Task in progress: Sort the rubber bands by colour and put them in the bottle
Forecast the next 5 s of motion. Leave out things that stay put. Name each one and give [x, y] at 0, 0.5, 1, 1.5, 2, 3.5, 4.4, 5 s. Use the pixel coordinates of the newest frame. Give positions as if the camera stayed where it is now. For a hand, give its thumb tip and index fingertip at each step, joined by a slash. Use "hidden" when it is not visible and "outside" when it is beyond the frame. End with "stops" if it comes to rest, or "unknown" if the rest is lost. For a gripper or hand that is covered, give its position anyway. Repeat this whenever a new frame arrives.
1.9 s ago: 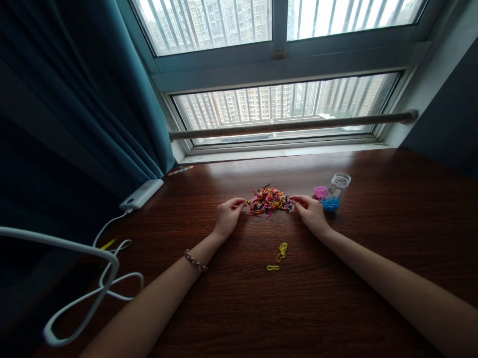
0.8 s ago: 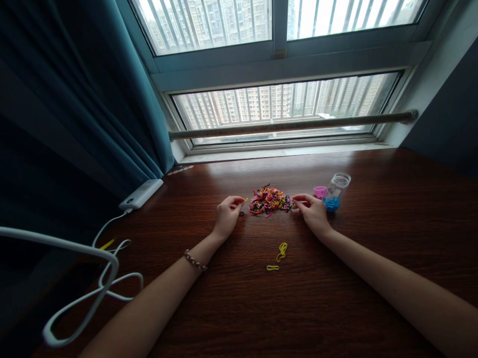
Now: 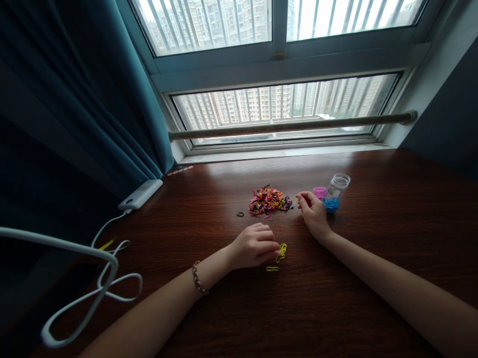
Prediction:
left hand: [276, 251]/[279, 250] [253, 213]/[256, 214] [248, 208]/[248, 207] [246, 206]/[248, 204] [257, 214]/[258, 213] [252, 214]/[260, 209] [257, 217]/[254, 216] [249, 211]/[250, 211]
right hand: [298, 197]/[295, 200] [298, 214]/[296, 215] [285, 246]/[278, 248] [280, 221]/[276, 224] [285, 215]/[275, 208] [277, 218]/[270, 210] [287, 209]/[282, 207] [291, 205]/[286, 203]

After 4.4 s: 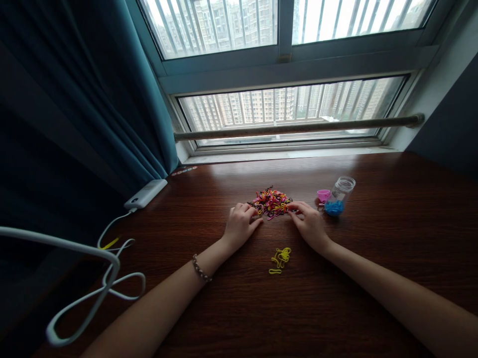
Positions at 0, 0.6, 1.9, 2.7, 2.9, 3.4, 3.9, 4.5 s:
yellow rubber band: hidden [292, 205] [287, 295] stops
left hand: [261, 219]/[257, 217] [252, 212]/[254, 212] [252, 212]/[250, 213] [274, 254]/[282, 252] [269, 251]/[280, 246] [252, 216]/[264, 209] [254, 212]/[258, 209] [253, 209]/[254, 205]
right hand: [291, 212]/[286, 209] [295, 207]/[290, 206] [282, 234]/[279, 236] [297, 212]/[289, 208] [296, 213]/[288, 210] [299, 209]/[289, 204] [294, 209]/[288, 206] [277, 252]/[266, 247]

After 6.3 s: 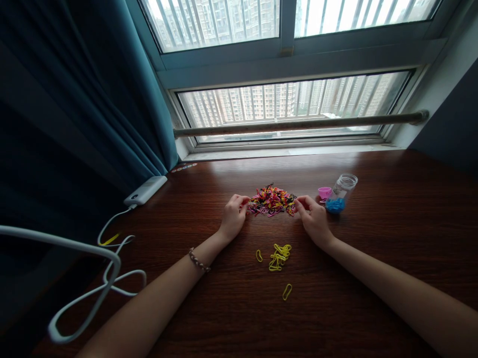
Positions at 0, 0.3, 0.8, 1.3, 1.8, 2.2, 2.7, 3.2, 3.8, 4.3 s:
yellow rubber band: hidden hidden hidden hidden [248, 203] [245, 203] [244, 201] [252, 206] [295, 283] [295, 283]
left hand: [247, 204]/[251, 202] [251, 204]/[252, 204] [265, 220]/[269, 219] [252, 210]/[258, 204] [248, 205]/[248, 205] [246, 203]/[245, 203] [245, 201]/[245, 200] [255, 208]/[255, 210] [263, 220]/[266, 219] [249, 209]/[257, 207]
right hand: [296, 202]/[294, 206] [285, 222]/[280, 224] [293, 211]/[283, 209] [299, 204]/[291, 198] [296, 201]/[297, 203] [295, 201]/[298, 203] [277, 249]/[271, 249] [290, 212]/[291, 209] [297, 205]/[292, 203] [289, 217]/[280, 212]

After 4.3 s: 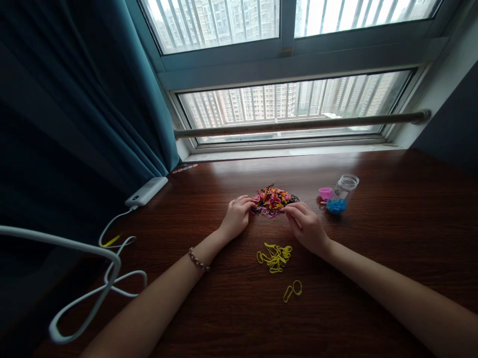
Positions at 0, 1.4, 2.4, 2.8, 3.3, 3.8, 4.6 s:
yellow rubber band: hidden hidden hidden hidden [293, 205] [282, 223] [284, 273]
left hand: [249, 210]/[258, 207] [251, 213]/[263, 204] [276, 242]/[277, 242] [273, 225]/[278, 210] [272, 223]/[274, 208] [257, 209]/[259, 208] [253, 206]/[252, 205]
right hand: [289, 218]/[280, 213] [293, 209]/[283, 200] [291, 211]/[283, 202] [297, 207]/[288, 202] [297, 205]/[292, 202] [285, 221]/[287, 224] [292, 208]/[285, 204]

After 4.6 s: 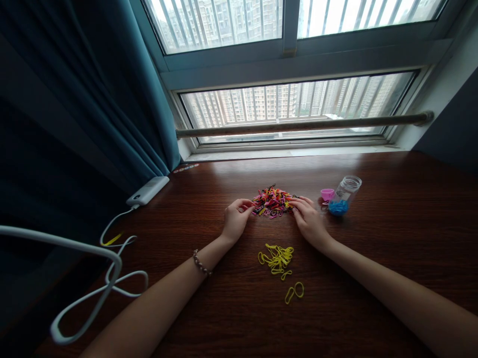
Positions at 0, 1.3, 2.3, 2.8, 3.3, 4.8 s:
yellow rubber band: hidden [271, 230] [270, 275] stops
left hand: [255, 207]/[254, 205] [269, 225]/[271, 229] [263, 210]/[267, 206] [256, 207]/[255, 207] [253, 207]/[252, 212] [250, 201]/[247, 207]
right hand: [294, 209]/[286, 205] [299, 202]/[297, 205] [293, 216]/[290, 211] [285, 240]/[275, 239] [290, 227]/[281, 225] [301, 207]/[295, 205]

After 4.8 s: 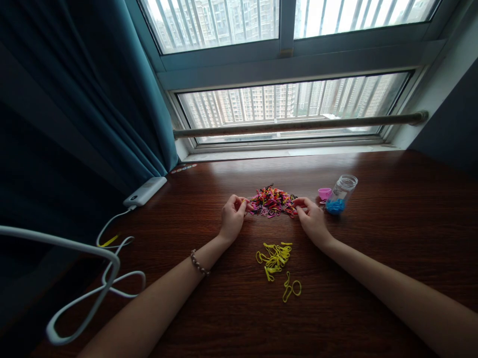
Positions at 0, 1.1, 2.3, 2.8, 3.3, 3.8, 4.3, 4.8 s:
yellow rubber band: hidden hidden [287, 207] [262, 244] stops
dark blue rubber band: hidden hidden hidden hidden [295, 203] [297, 200] [300, 198] [348, 167]
left hand: [247, 201]/[245, 206] [274, 244]/[279, 245] [266, 218]/[263, 207] stops
right hand: [298, 206]/[293, 204] [298, 206]/[292, 202] [290, 213]/[285, 210] [301, 204]/[296, 191] [299, 205]/[295, 205] [300, 201]/[297, 199] [301, 198]/[299, 199] [348, 155]/[350, 156]

